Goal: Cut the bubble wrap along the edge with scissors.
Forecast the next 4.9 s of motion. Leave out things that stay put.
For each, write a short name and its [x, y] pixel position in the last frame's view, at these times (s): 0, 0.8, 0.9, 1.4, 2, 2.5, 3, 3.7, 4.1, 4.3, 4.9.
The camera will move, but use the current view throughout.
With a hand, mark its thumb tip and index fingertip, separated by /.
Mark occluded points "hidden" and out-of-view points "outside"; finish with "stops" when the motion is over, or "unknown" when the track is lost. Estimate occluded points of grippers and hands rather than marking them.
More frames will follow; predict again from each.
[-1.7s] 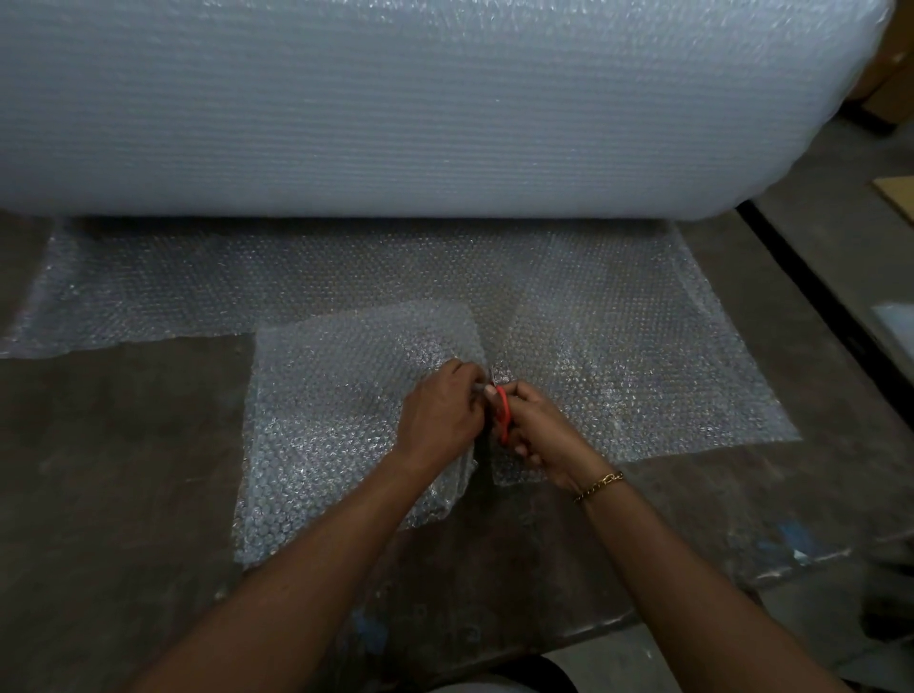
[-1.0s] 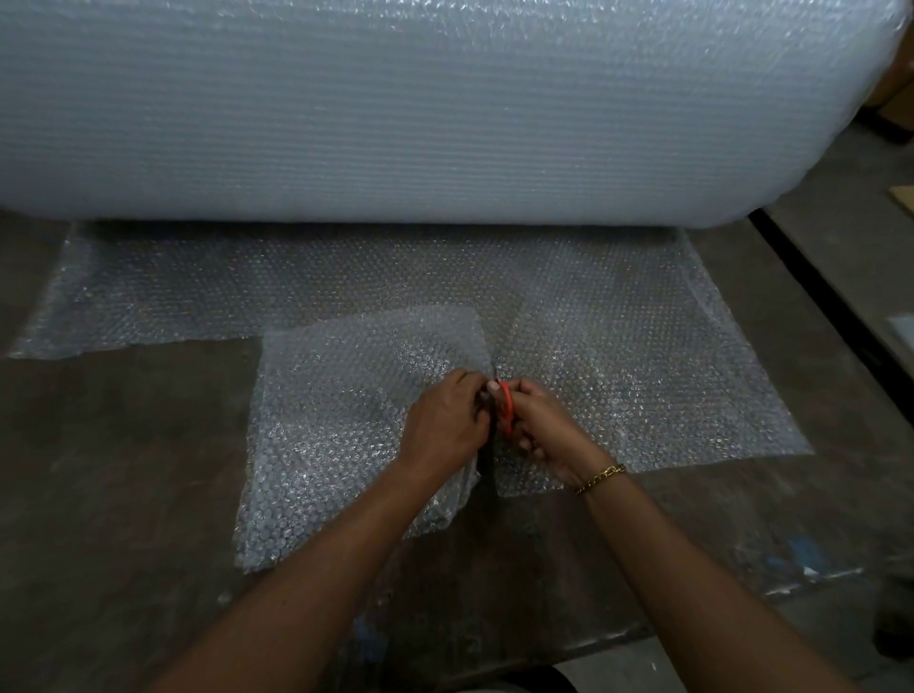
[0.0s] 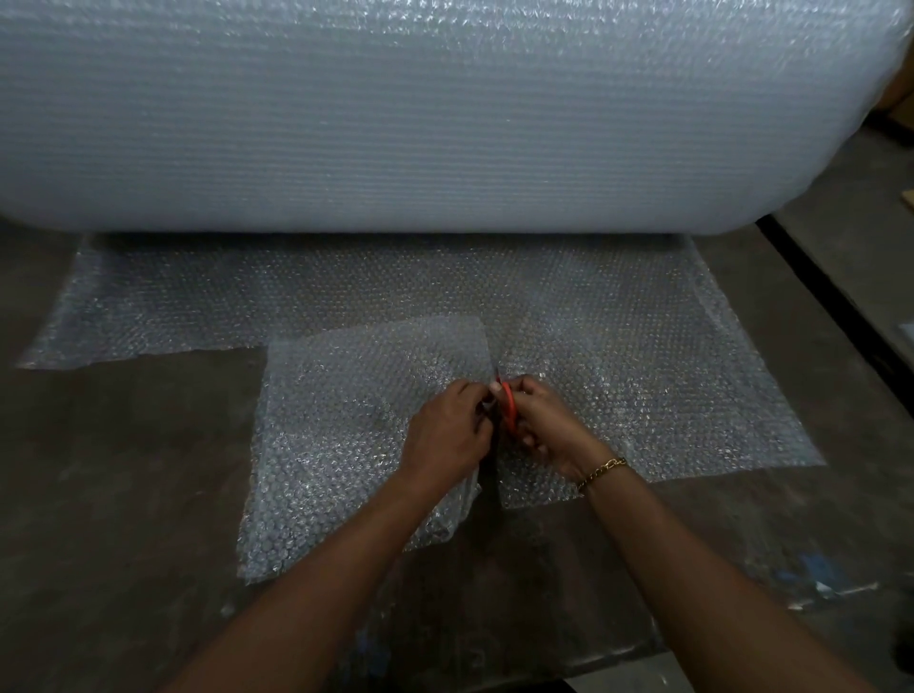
red-handled scissors: [507, 403] [507, 395] [507, 393] [504, 385] [500, 376] [499, 369] [497, 363] [494, 358] [495, 353] stops
right hand: [491, 383]/[495, 397] [491, 382]/[495, 387] [491, 380]/[493, 387] [491, 373]/[493, 381] [485, 360]/[491, 372] [482, 349]/[490, 365] [482, 347]/[490, 360] [479, 349]/[486, 358] [479, 341]/[485, 349] [481, 337]/[485, 348] [478, 329]/[487, 343]

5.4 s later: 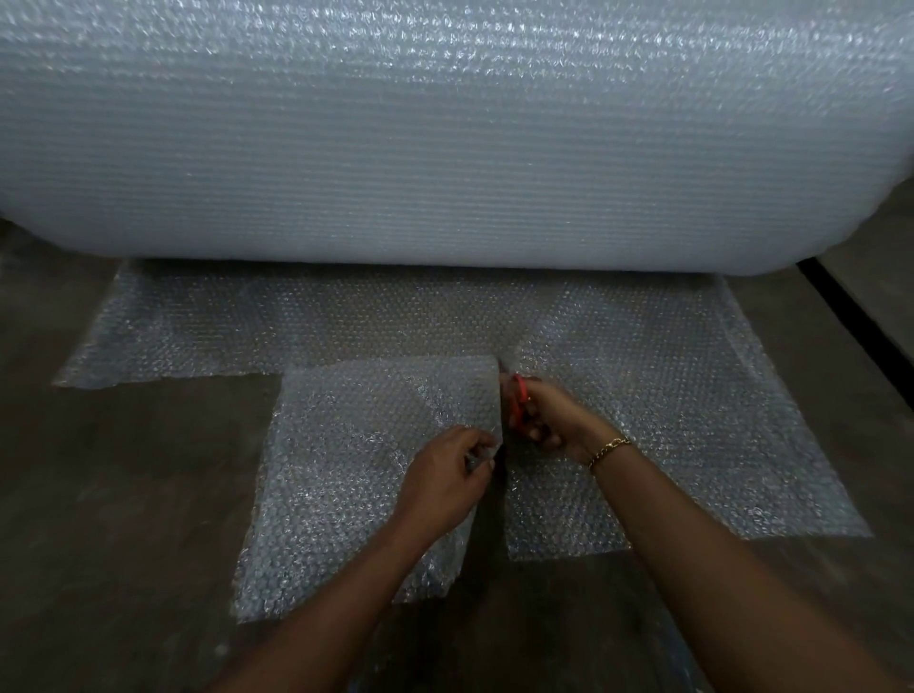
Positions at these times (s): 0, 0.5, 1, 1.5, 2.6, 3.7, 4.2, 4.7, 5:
red-handled scissors: [520, 397] [557, 435] [569, 431] [539, 409] [544, 334] [531, 344] [528, 343] stops
square piece of bubble wrap: [371, 476] [373, 475] [379, 478] [391, 476] [388, 465] [381, 471] stops
left hand: [489, 459]/[495, 439] [503, 463]/[496, 443] [496, 447]/[492, 432] [517, 385]/[528, 400] [489, 360]/[477, 350] [520, 386]/[487, 369] stops
right hand: [501, 375]/[504, 400] [541, 414]/[544, 424] [549, 420]/[560, 416] [532, 415]/[530, 395] [526, 328]/[531, 338] [510, 333]/[518, 354] [509, 336]/[518, 349] stops

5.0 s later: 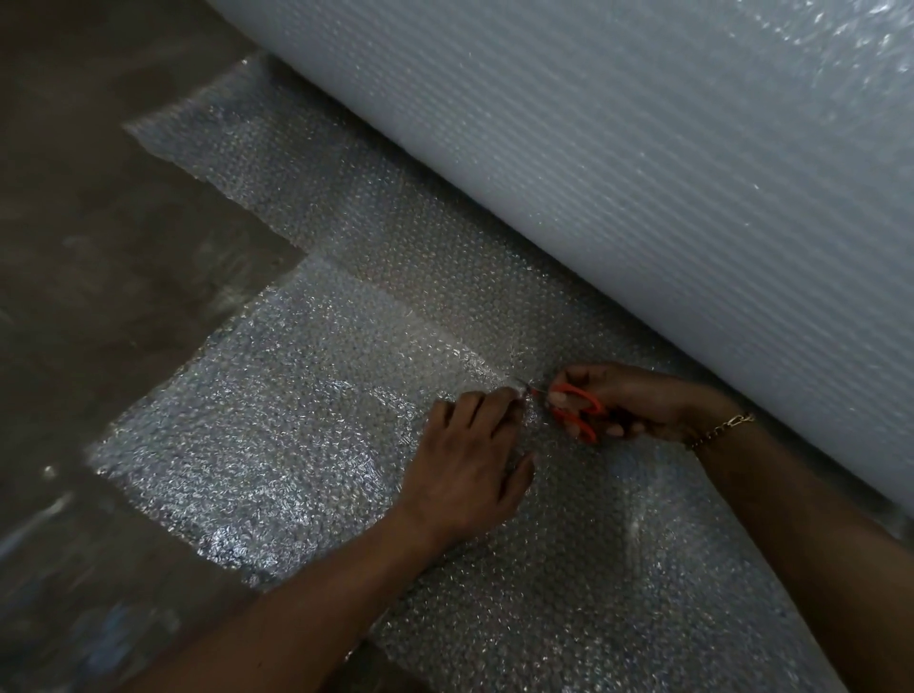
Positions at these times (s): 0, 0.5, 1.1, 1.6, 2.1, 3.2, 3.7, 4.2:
red-handled scissors: [570, 407] [564, 403] [561, 401] [557, 402] [557, 401] [552, 394] stops
right hand: [549, 397]/[551, 408] [545, 390]/[548, 406] [538, 392]/[544, 402] [537, 388]/[541, 402] [537, 391]/[539, 400] [531, 377]/[534, 394] [529, 379]/[535, 393] [524, 392]/[528, 392]

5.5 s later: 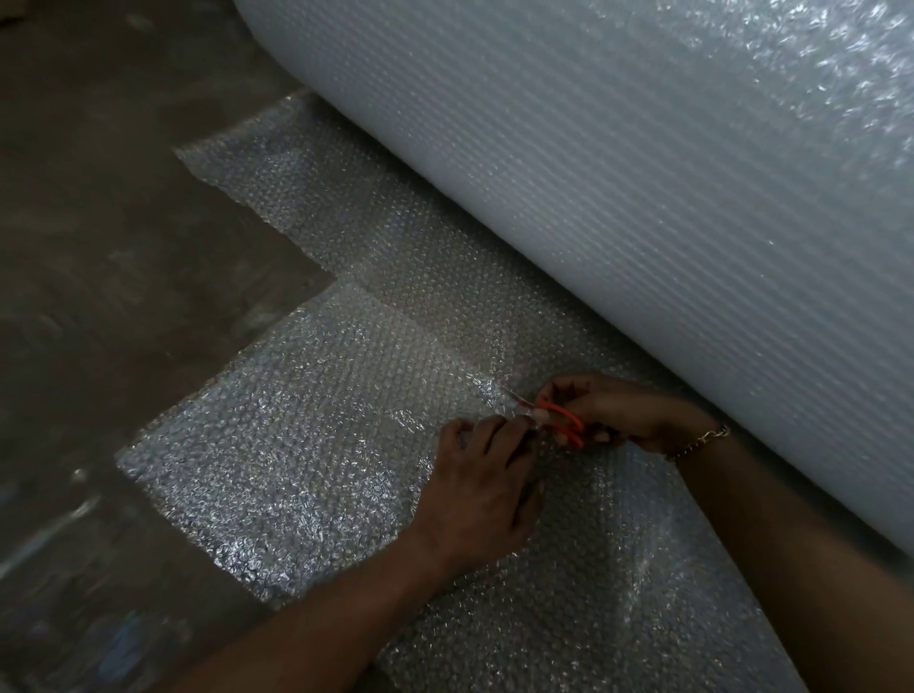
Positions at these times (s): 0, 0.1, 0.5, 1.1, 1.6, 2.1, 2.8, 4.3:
red-handled scissors: [557, 419] [558, 419] [552, 414] [551, 423] [552, 425] [559, 413] [555, 413] [536, 402]
left hand: [536, 486]/[528, 443] [537, 486]/[529, 443] [537, 487]/[530, 440] [536, 491]/[531, 445] [535, 468]/[532, 427] [505, 482]/[514, 419] [502, 485]/[507, 427] [503, 492]/[502, 431]
right hand: [532, 414]/[536, 418] [537, 419]/[538, 418] [529, 404]/[533, 411] [533, 428]/[533, 422] [531, 425]/[534, 423] [540, 392]/[545, 413] [533, 395]/[541, 415] [511, 387]/[516, 399]

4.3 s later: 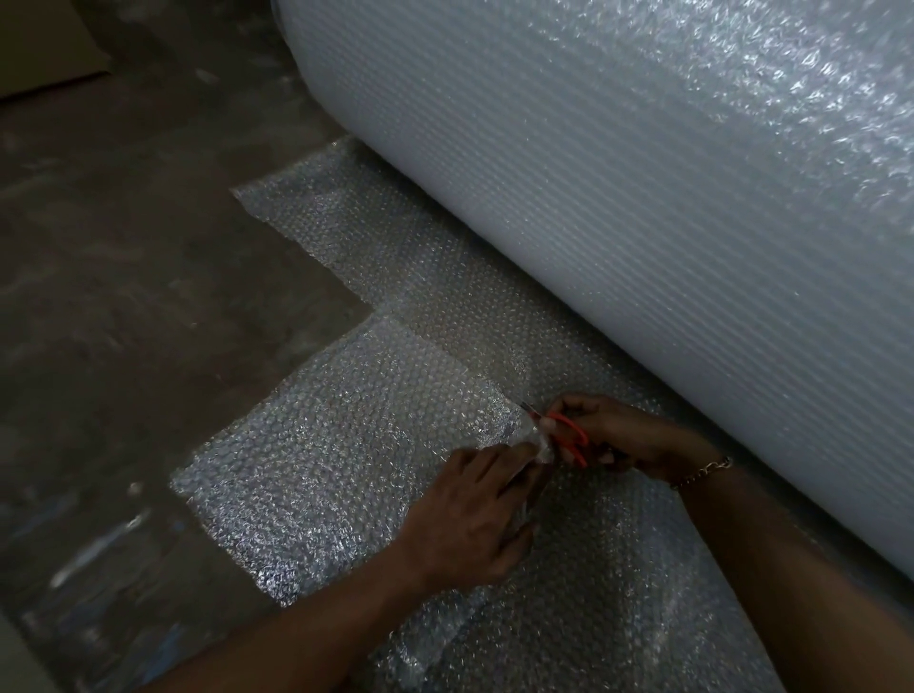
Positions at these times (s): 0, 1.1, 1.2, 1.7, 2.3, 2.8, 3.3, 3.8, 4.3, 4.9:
red-handled scissors: [564, 436] [558, 431] [556, 431] [557, 430] [548, 427] [541, 420] [537, 416] [534, 414] [528, 412] [524, 406]
right hand: [540, 420]/[545, 431] [533, 413]/[544, 427] [530, 413]/[539, 426] [533, 416]/[536, 425] [526, 424]/[528, 423] [515, 407]/[525, 417] [511, 402]/[521, 410] [509, 409]/[515, 409] [501, 405]/[512, 408] [495, 395]/[513, 400]

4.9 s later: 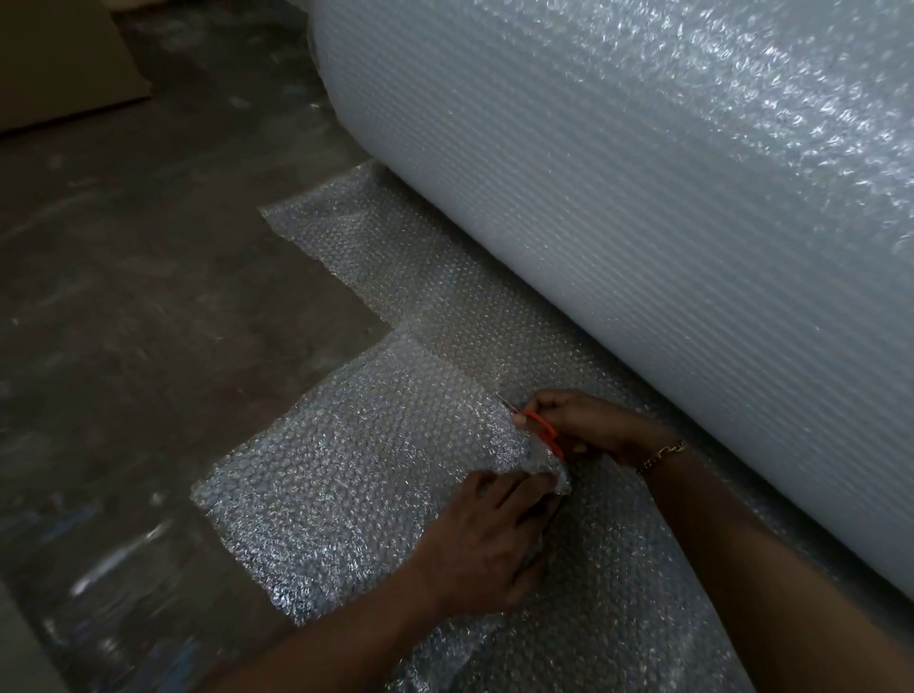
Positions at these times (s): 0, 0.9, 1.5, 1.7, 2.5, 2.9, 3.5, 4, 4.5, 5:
red-handled scissors: [540, 429] [535, 426] [533, 424] [529, 419] [520, 411] [517, 413] [514, 410] [508, 404] [504, 398] [503, 396]
right hand: [511, 417]/[528, 422] [509, 422]/[517, 422] [507, 420]/[515, 417] [500, 411]/[513, 413] [490, 399]/[509, 406] [491, 409]/[499, 409] [488, 407]/[496, 406] [478, 394]/[494, 396] [476, 389]/[491, 394] [476, 387]/[483, 390]

